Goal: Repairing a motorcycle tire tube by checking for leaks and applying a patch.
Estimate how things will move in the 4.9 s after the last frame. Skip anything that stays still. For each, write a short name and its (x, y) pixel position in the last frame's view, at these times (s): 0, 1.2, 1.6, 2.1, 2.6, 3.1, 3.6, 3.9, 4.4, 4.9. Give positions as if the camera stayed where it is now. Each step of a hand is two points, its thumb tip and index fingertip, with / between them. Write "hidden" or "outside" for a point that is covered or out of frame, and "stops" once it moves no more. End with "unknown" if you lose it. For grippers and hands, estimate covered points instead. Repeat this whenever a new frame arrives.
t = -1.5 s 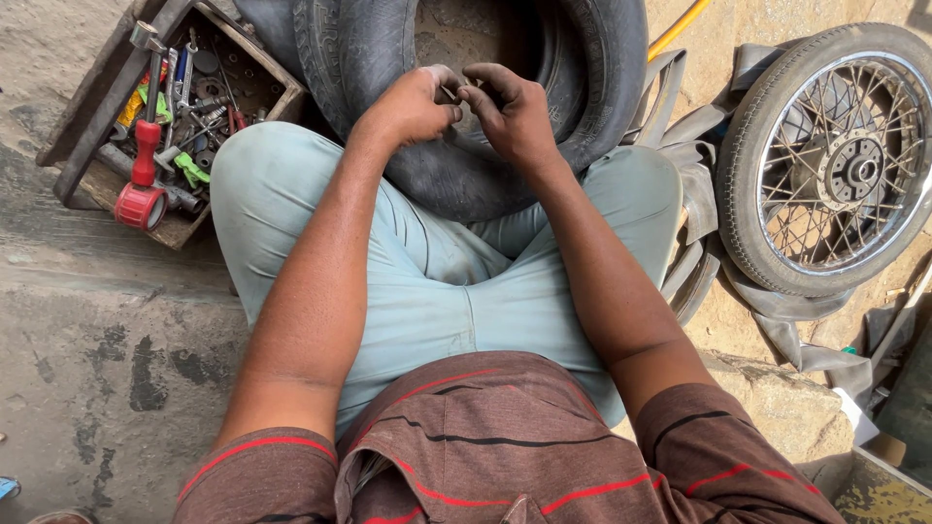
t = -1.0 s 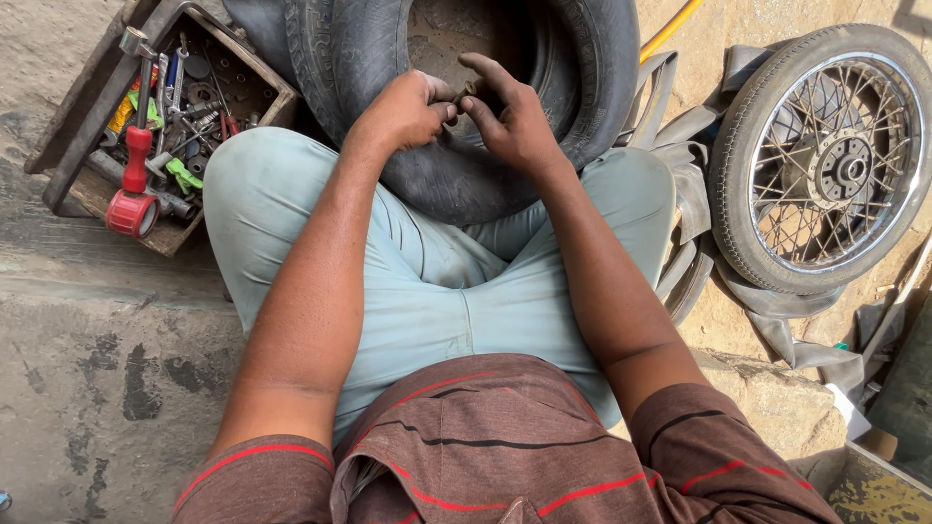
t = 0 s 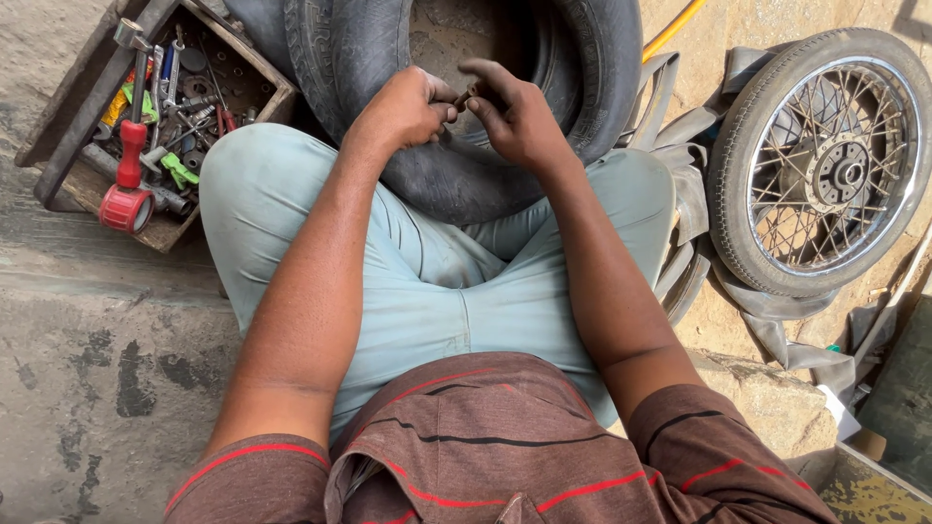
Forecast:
small metal valve core tool: (467, 95) (465, 93) (461, 98) (467, 98) (465, 98) (464, 95) (462, 96) (456, 102) (470, 102) (510, 61)
left hand: (455, 111)/(462, 102) (451, 117)/(458, 89) (451, 114)/(459, 103) (460, 115)/(463, 107) (459, 113)/(462, 101) (460, 112)/(460, 106) (442, 121)/(459, 87) (439, 120)/(453, 86) (446, 112)/(455, 89) (443, 111)/(459, 106)
right hand: (461, 98)/(467, 69) (467, 97)/(482, 64) (458, 97)/(469, 84) (462, 98)/(471, 81) (466, 92)/(483, 79) (472, 91)/(488, 94) (464, 100)/(464, 75) (460, 99)/(457, 77) (476, 90)/(488, 113) (530, 40)/(512, 72)

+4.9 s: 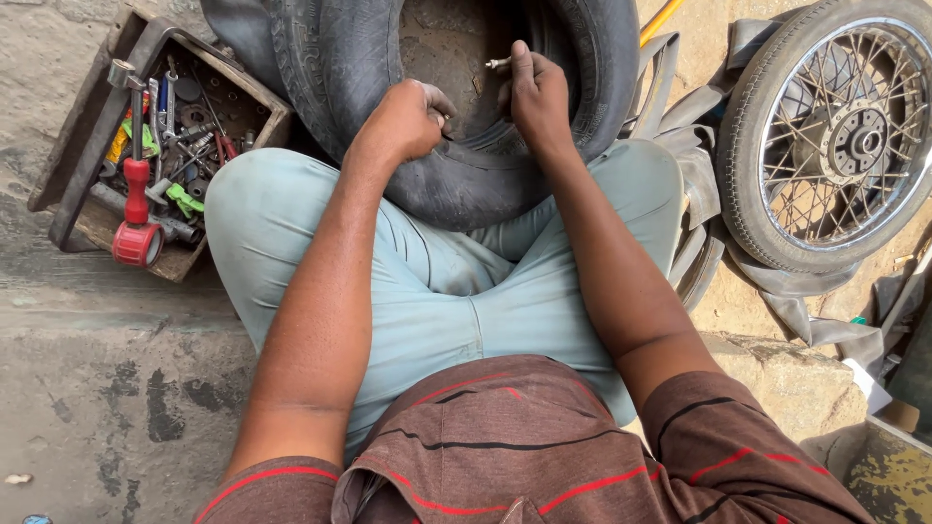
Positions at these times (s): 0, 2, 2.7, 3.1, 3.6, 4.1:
black rubber inner tube: (469, 182) (481, 174) (499, 180) (492, 176) (472, 171) (458, 156)
air inflator nozzle with yellow hose: (658, 20) hidden (552, 57) (562, 45) (559, 39) (587, 16)
left hand: (436, 117)/(452, 111) (442, 119)/(445, 111) (455, 126)/(461, 114) (450, 124)/(450, 121) (447, 119)/(447, 118) (445, 107)/(442, 106)

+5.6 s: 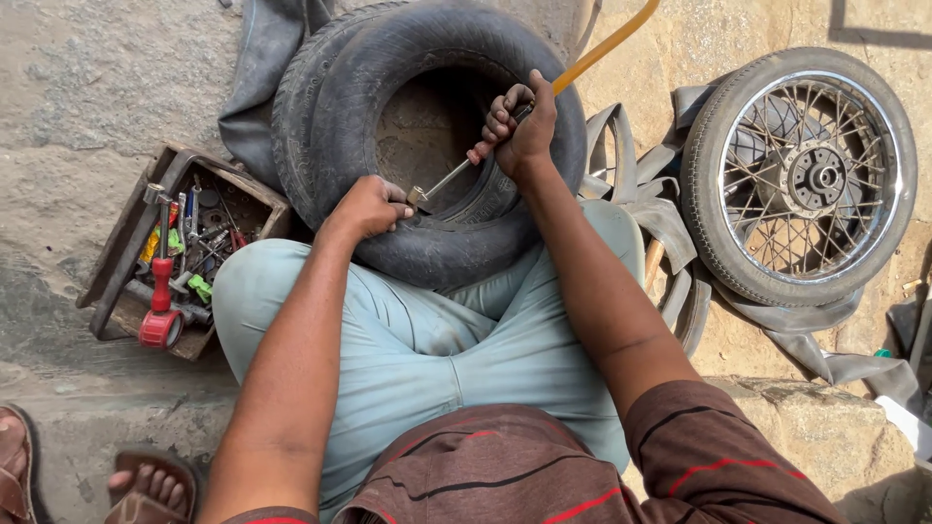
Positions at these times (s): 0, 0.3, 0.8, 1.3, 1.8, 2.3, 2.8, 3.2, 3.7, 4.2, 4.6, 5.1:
black rubber inner tube: (444, 247) (448, 243) (451, 247) (451, 248) (453, 246) (456, 244) (457, 243) (453, 243) (457, 240) stops
air inflator nozzle with yellow hose: (488, 146) (484, 143) (486, 141) (487, 147) (486, 141) (489, 135) (492, 135) (498, 128) (491, 135) (485, 132) (492, 127) (490, 137)
right hand: (538, 65)/(518, 104) (539, 69)/(516, 106) (543, 65)/(520, 105) (545, 70)/(523, 107) (547, 63)/(523, 104) (545, 56)/(524, 95) (562, 58)/(532, 92) (574, 58)/(544, 89) (553, 54)/(531, 94) (544, 55)/(525, 94) (550, 55)/(530, 91) (551, 61)/(529, 102)

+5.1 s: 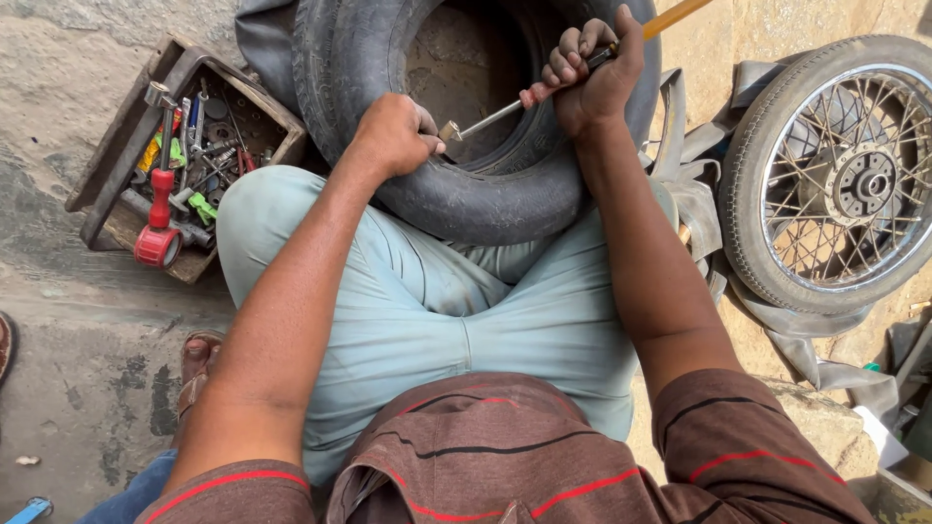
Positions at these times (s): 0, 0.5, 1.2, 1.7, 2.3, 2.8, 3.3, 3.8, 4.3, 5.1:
black rubber inner tube: (485, 199) (486, 198) (478, 194) (487, 198) (484, 197) (483, 195) (481, 190) (460, 173) (452, 175) (421, 168)
air inflator nozzle with yellow hose: (540, 92) (557, 96) (556, 94) (562, 88) (580, 97) (597, 106) (626, 122) (703, 129) (721, 200) (721, 200)
left hand: (443, 146)/(438, 136) (444, 143)/(436, 134) (442, 140)/(435, 131) (446, 144)/(439, 134) (446, 142)/(438, 130) (446, 140)/(437, 127) (445, 138)/(438, 124) (353, 65)/(348, 55) (301, 26)/(292, 49) (331, 37)/(367, 12)
right hand: (631, 8)/(595, 55) (627, 7)/(597, 54) (626, 9)/(603, 58) (618, 3)/(604, 50) (619, 3)/(606, 50) (620, 5)/(606, 50) (625, 5)/(610, 51) (746, 13)/(701, 11) (668, 70)/(674, 78) (529, 387)/(491, 251)

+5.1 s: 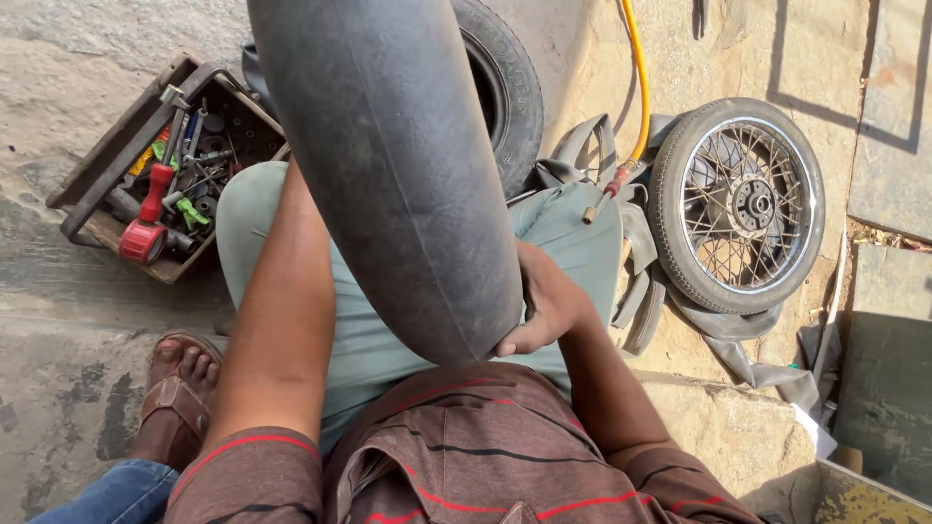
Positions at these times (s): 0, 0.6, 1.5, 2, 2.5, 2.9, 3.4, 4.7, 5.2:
black rubber inner tube: (400, 175) (549, 161) (558, 169) (552, 158) (556, 157) (551, 157) (534, 160) (562, 111) (549, 117)
left hand: (323, 56)/(353, 42) outside (551, 297)/(525, 144) (574, 271)/(514, 98) (598, 263)/(597, 184) (596, 256)/(608, 202) (580, 217)/(502, 71) (583, 249)/(584, 108) (486, 302)/(506, 171)
right hand: (513, 351)/(470, 237) (653, 278)/(566, 202) (671, 197)/(625, 122) (605, 248)/(641, 128) (635, 221)/(620, 138) (634, 217)/(613, 138) (618, 255)/(605, 150) (624, 282)/(600, 174) (601, 270)/(594, 155)

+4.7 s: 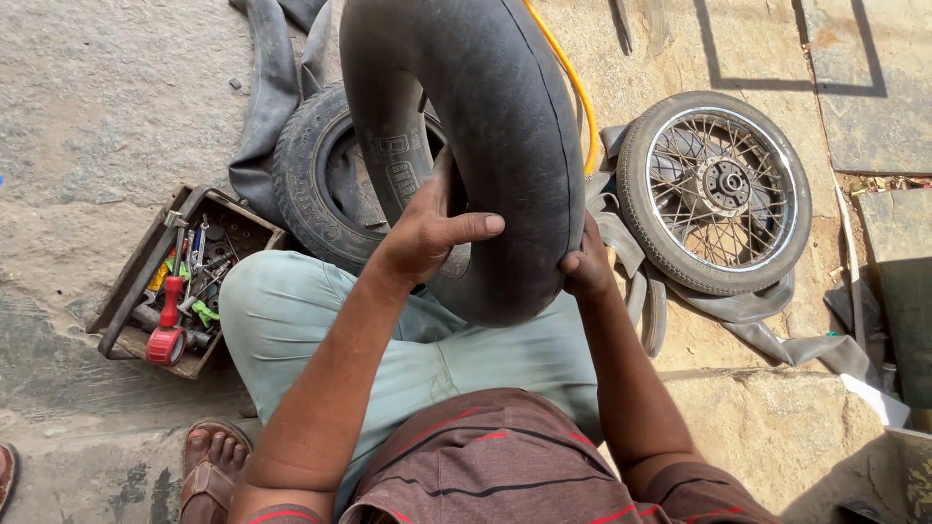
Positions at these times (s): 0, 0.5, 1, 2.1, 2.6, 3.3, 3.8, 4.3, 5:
black rubber inner tube: (488, 146) (486, 154) (437, 157) (492, 157) (464, 127) (493, 141) (501, 215) (504, 179) (409, 250)
air inflator nozzle with yellow hose: (591, 160) (591, 160) (591, 160) (591, 160) (591, 160) (591, 160) (591, 160) (591, 160) (570, 191)
left hand: (497, 227)/(486, 132) (462, 313)/(457, 204) (379, 205)/(405, 131) (462, 300)/(416, 164) (463, 262)/(397, 143) (484, 283)/(440, 191) (357, 198)/(364, 164) (366, 212)/(378, 205) (373, 209)/(367, 193)
right hand: (570, 262)/(539, 187) (543, 254)/(525, 172) (481, 331)/(480, 224) (571, 136)/(496, 124) (484, 279)/(465, 196) (570, 188)/(528, 157) (532, 119)/(519, 132) (595, 103)/(596, 102) (543, 151)/(551, 159)

